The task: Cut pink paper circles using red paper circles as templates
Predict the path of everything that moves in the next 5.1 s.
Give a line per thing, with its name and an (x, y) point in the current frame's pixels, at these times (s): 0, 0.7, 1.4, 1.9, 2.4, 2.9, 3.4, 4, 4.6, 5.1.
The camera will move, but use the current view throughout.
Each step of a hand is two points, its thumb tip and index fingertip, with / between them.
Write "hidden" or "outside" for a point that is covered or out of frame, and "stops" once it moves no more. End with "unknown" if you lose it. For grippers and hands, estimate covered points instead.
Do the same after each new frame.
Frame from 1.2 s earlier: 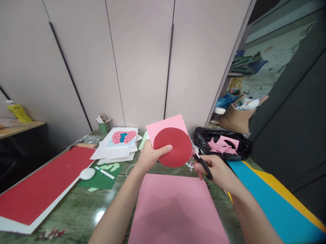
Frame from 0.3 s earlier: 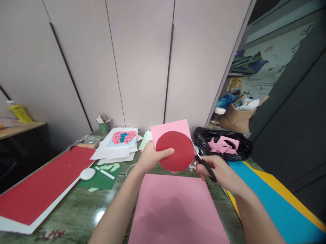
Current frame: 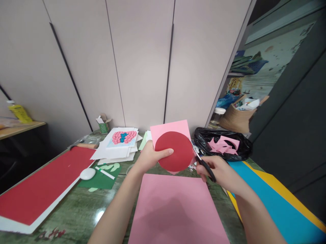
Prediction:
red paper circle: (174, 151) (173, 149) (173, 153) (171, 154) (169, 156) (170, 159) (171, 161) (169, 162) (167, 163) (169, 168)
small pink paper sheet: (171, 134) (171, 134) (173, 136) (172, 136) (171, 137) (174, 139) (174, 140) (174, 141) (173, 142) (175, 145)
black-handled scissors: (202, 161) (201, 161) (199, 162) (198, 163) (198, 165) (199, 167) (198, 168) stops
left hand: (173, 149)/(172, 141) (173, 148)/(171, 142) (171, 151)/(169, 146) (169, 153)/(169, 149) (167, 155)/(169, 147) (168, 158)/(168, 151) (167, 161)/(167, 154) (164, 161)/(164, 154) (164, 162)/(166, 158) (167, 166)/(169, 162)
right hand: (196, 167)/(204, 179) (195, 167)/(203, 178) (191, 165)/(199, 177) (192, 167)/(202, 179) (193, 170)/(205, 182) (196, 173)/(204, 181) (192, 172)/(201, 180) (194, 174)/(203, 182) (194, 174)/(204, 182) (194, 178)/(199, 180)

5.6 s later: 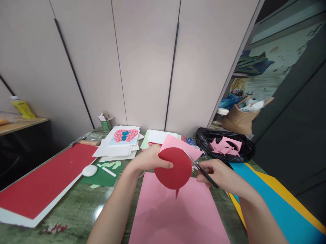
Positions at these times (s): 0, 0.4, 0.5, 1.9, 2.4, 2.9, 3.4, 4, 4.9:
red paper circle: (174, 168) (173, 168) (173, 168) (185, 177) (185, 157) (171, 142) (176, 146) stops
small pink paper sheet: (181, 145) (181, 145) (181, 145) (194, 158) (202, 146) (185, 126) (190, 129) stops
black-handled scissors: (203, 171) (203, 171) (203, 171) (211, 159) (227, 150) (208, 168) (204, 165) stops
left hand: (171, 166)/(171, 163) (171, 166)/(170, 163) (171, 166)/(170, 164) (182, 176)/(171, 170) (185, 155)/(183, 156) (170, 140)/(169, 136) (175, 143)/(173, 140) (178, 145)/(176, 144) (176, 145)/(173, 143)
right hand: (198, 178)/(208, 180) (197, 177)/(209, 181) (197, 177)/(209, 181) (200, 167)/(206, 159) (205, 152)/(213, 148) (201, 174)/(206, 178) (196, 169)/(198, 179) (195, 166)/(200, 177) (196, 167)/(202, 177)

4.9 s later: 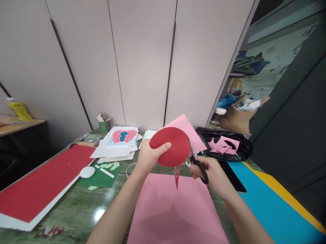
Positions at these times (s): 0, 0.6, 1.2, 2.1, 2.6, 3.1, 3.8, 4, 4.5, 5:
red paper circle: (170, 146) (170, 147) (173, 150) (171, 151) (170, 151) (171, 153) (168, 155) (168, 155) (170, 158) (167, 160)
small pink paper sheet: (186, 129) (186, 130) (188, 134) (188, 136) (187, 135) (188, 137) (186, 139) (186, 140) (187, 143) (186, 145)
left hand: (170, 144)/(168, 142) (169, 144)/(167, 143) (173, 147)/(171, 146) (170, 148)/(169, 146) (170, 148)/(168, 147) (170, 150)/(167, 153) (167, 151)/(165, 154) (167, 152)/(165, 154) (168, 156)/(164, 158) (166, 157)/(164, 158)
right hand: (190, 166)/(196, 175) (191, 167)/(198, 176) (189, 163)/(198, 172) (193, 168)/(201, 177) (192, 168)/(200, 176) (193, 170)/(200, 175) (193, 171)/(202, 177) (194, 171)/(203, 177) (193, 172)/(200, 174) (191, 173)/(200, 176)

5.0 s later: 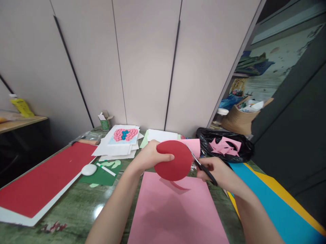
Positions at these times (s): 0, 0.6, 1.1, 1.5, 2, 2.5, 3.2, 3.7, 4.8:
red paper circle: (174, 161) (172, 162) (172, 163) (171, 164) (179, 186) (186, 161) (169, 139) (175, 144) (170, 140)
small pink paper sheet: (193, 146) (192, 149) (192, 151) (192, 156) (203, 189) (201, 175) (194, 142) (201, 147) (193, 144)
black-handled scissors: (202, 167) (203, 168) (204, 169) (215, 175) (202, 168) (217, 158) (210, 171) (205, 165) (211, 170)
left hand: (173, 158)/(170, 159) (171, 159)/(169, 160) (170, 160)/(168, 161) (170, 161)/(166, 162) (180, 186)/(168, 178) (186, 162)/(184, 163) (168, 138)/(167, 135) (175, 142)/(174, 141) (170, 139)/(168, 135)
right hand: (197, 174)/(206, 178) (198, 175)/(206, 179) (200, 176)/(211, 179) (211, 184)/(215, 180) (195, 178)/(198, 170) (202, 159)/(210, 156) (206, 176)/(199, 179) (200, 167)/(196, 176) (207, 174)/(203, 185)

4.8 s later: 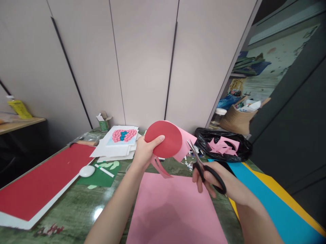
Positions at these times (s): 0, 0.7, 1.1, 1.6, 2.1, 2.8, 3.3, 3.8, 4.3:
red paper circle: (164, 139) (170, 143) (172, 142) (173, 142) (172, 142) (171, 142) (171, 142) (171, 143) (174, 145)
small pink paper sheet: (186, 143) (196, 145) (198, 143) (197, 142) (197, 142) (197, 143) (197, 144) (197, 145) (197, 146)
black-handled scissors: (203, 168) (198, 164) (198, 158) (197, 157) (197, 157) (197, 158) (199, 158) (201, 159) (201, 159)
left hand: (163, 137)/(162, 134) (170, 140)/(170, 139) (172, 139)/(171, 139) (172, 139)/(170, 136) (171, 139)/(169, 136) (171, 139)/(169, 136) (171, 139)/(169, 137) (171, 140)/(170, 139) (174, 142)/(172, 144)
right hand: (199, 171)/(195, 183) (195, 163)/(192, 178) (192, 161)/(194, 174) (191, 160)/(194, 171) (191, 160)/(197, 173) (192, 163)/(198, 173) (194, 163)/(201, 174) stops

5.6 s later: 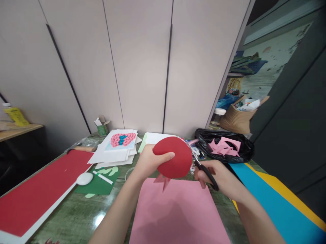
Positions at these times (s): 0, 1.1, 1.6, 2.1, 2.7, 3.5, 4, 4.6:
red paper circle: (173, 157) (176, 160) (176, 159) (173, 160) (172, 160) (171, 166) (170, 167) (171, 170)
small pink paper sheet: (194, 144) (204, 157) (202, 156) (198, 155) (197, 156) (197, 162) (197, 164) (194, 165)
black-handled scissors: (202, 167) (206, 172) (206, 171) (204, 171) (202, 171) (201, 174) stops
left hand: (173, 153)/(171, 153) (176, 156)/(175, 155) (176, 156)/(174, 155) (174, 156)/(172, 155) (172, 157)/(171, 156) (171, 162)/(168, 164) (170, 163)/(168, 164) (171, 167)/(170, 166)
right hand: (196, 173)/(203, 184) (200, 178)/(207, 188) (199, 177)/(211, 186) (200, 176)/(211, 188) (199, 177)/(211, 190) (197, 182)/(206, 189) (194, 179)/(203, 190) (196, 184)/(205, 190)

